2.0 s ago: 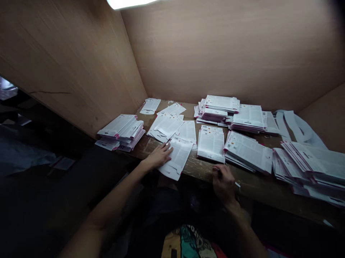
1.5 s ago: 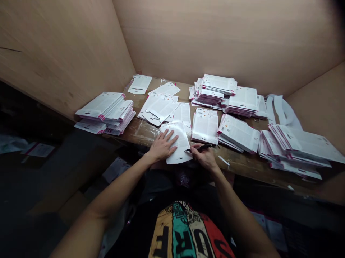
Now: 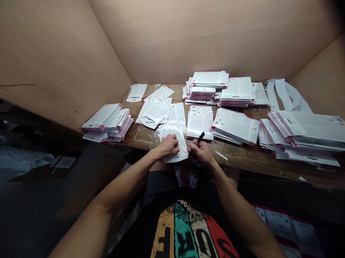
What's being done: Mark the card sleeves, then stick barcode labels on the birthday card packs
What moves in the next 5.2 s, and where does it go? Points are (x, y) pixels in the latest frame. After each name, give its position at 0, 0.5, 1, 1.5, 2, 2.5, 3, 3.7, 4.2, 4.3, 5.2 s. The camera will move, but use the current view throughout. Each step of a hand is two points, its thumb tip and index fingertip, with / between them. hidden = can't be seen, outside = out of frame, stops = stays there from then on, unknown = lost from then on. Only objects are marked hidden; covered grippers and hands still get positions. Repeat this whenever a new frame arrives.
black pen-shaped tool: (198, 140) (198, 144) (184, 147) (184, 146) (185, 146) (182, 157) (181, 152) (182, 154) (200, 146) (197, 143) (195, 143)
white printed card pack: (156, 113) (156, 113) (156, 113) (156, 113) (156, 113) (156, 113) (156, 113) (151, 114) (174, 142) stops
left hand: (178, 148)/(176, 149) (181, 149)/(179, 149) (148, 146)/(150, 144) (176, 161)/(175, 159) (168, 160)/(169, 147) (172, 161)/(173, 152) (173, 161)/(176, 150) (146, 115)/(143, 117) (169, 147)/(168, 140) (171, 146)/(175, 138) (174, 146)/(175, 145)
right hand: (189, 143)/(192, 149) (191, 146)/(191, 151) (183, 151)/(190, 157) (183, 150)/(188, 155) (182, 150)/(184, 155) (182, 160)/(180, 155) (186, 153)/(184, 148) (186, 154)/(183, 149) (200, 140)/(197, 148) (189, 140)/(190, 146) (186, 143)/(184, 143)

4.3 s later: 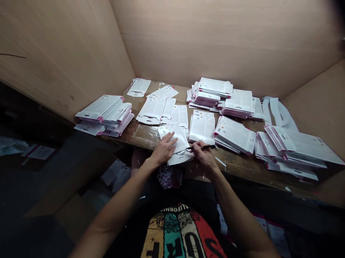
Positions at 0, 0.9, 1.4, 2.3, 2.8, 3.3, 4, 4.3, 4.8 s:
black pen-shaped tool: (202, 148) (199, 147) (199, 150) (198, 151) (198, 151) (199, 151) (197, 155) (192, 163) (188, 156)
left hand: (174, 147)/(178, 140) (176, 148)/(177, 147) (181, 148)/(179, 147) (171, 144)/(171, 145) (183, 147)/(180, 148) (175, 147)/(176, 148) (177, 171)/(175, 157) (175, 169)/(172, 162) (177, 170)/(179, 156)
right hand: (195, 144)/(194, 149) (190, 146)/(188, 146) (191, 146)/(188, 147) (192, 147)/(187, 145) (191, 147)/(186, 145) (191, 147)/(187, 145) (190, 151)/(185, 149) (185, 167)/(182, 160) (183, 154)/(182, 150)

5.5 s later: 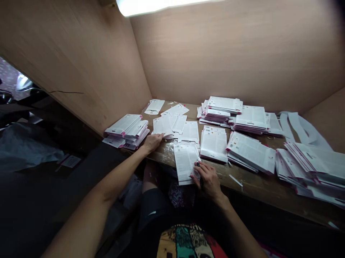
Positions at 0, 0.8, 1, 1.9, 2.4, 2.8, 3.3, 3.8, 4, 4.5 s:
white printed card pack: (163, 127) (188, 160) stops
left hand: (159, 138)/(163, 135) (193, 166)/(190, 167) (195, 166)/(190, 167) (196, 166)/(193, 166) (175, 154)/(174, 156) (196, 168)/(193, 168) (188, 164)/(188, 164) (195, 166)/(192, 167) stops
right hand: (192, 175)/(192, 169) (201, 171)/(197, 165) stops

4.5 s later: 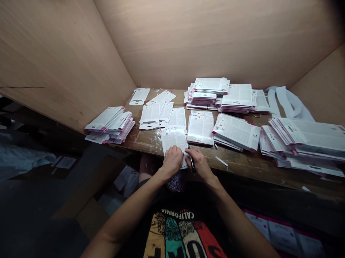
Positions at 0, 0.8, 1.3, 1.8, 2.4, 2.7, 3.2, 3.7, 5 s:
black pen-shaped tool: (192, 161) (191, 162) (192, 163) (192, 163) (191, 164) (193, 171) (189, 167) (190, 167) (199, 163)
white printed card pack: (150, 115) (150, 115) (150, 115) (150, 115) (150, 115) (150, 115) (150, 115) (149, 125) (178, 151)
left hand: (182, 153)/(180, 154) (180, 155)/(181, 155) (182, 155)/(180, 156) (176, 155)/(179, 154) (174, 174)/(174, 155) (177, 174)/(176, 163) (175, 172)/(179, 164) (157, 144)/(151, 132) (181, 174)/(180, 161)
right hand: (188, 158)/(183, 151) (188, 158)/(182, 152) (187, 159)/(183, 153) (187, 159)/(183, 153) (185, 163)/(181, 154) (184, 172)/(183, 164) (182, 168)/(180, 161) (183, 168)/(181, 160) (189, 163)/(188, 162)

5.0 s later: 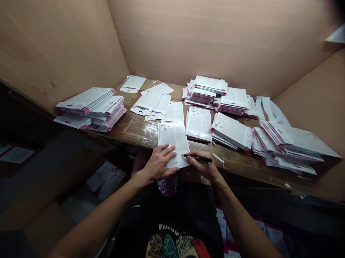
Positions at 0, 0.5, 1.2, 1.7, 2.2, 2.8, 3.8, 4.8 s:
black pen-shaped tool: (198, 158) (199, 155) (187, 164) (183, 154) (183, 159) (196, 154) (193, 159) (187, 163)
white printed card pack: (146, 104) (146, 104) (146, 104) (146, 104) (142, 108) (164, 141) (171, 145) (171, 148)
left hand: (178, 170)/(177, 156) (178, 157)/(176, 148) (159, 160)/(161, 152) (167, 155)/(169, 152) (151, 131)/(144, 118) (159, 158)/(166, 148) (173, 162)/(175, 152) (168, 172)/(168, 157)
right hand: (188, 157)/(186, 157) (190, 153)/(186, 148) (179, 170)/(177, 159) (178, 156)/(176, 150) (177, 156)/(175, 151) (191, 150)/(187, 141) (185, 158)/(181, 157) (178, 169)/(174, 158)

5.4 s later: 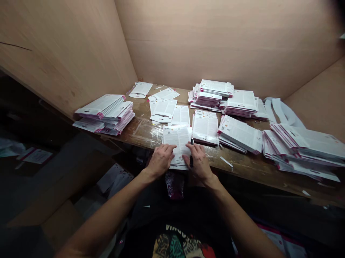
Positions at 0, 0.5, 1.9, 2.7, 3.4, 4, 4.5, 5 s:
black pen-shaped tool: (191, 154) (185, 160) (241, 140) (185, 146) (181, 148) (174, 151) (173, 146) (179, 157)
white printed card pack: (177, 145) (171, 148) (238, 127) (240, 130) stops
white printed card pack: (164, 109) (164, 109) (164, 109) (158, 145) (159, 145) (157, 147) (159, 141) (163, 156)
right hand: (185, 155)/(186, 147) (179, 159)/(182, 151) (238, 137)/(238, 133) (176, 147)/(176, 149) (174, 150)/(171, 148) (170, 165)/(167, 152) (168, 150)/(168, 145) (176, 165)/(172, 160)

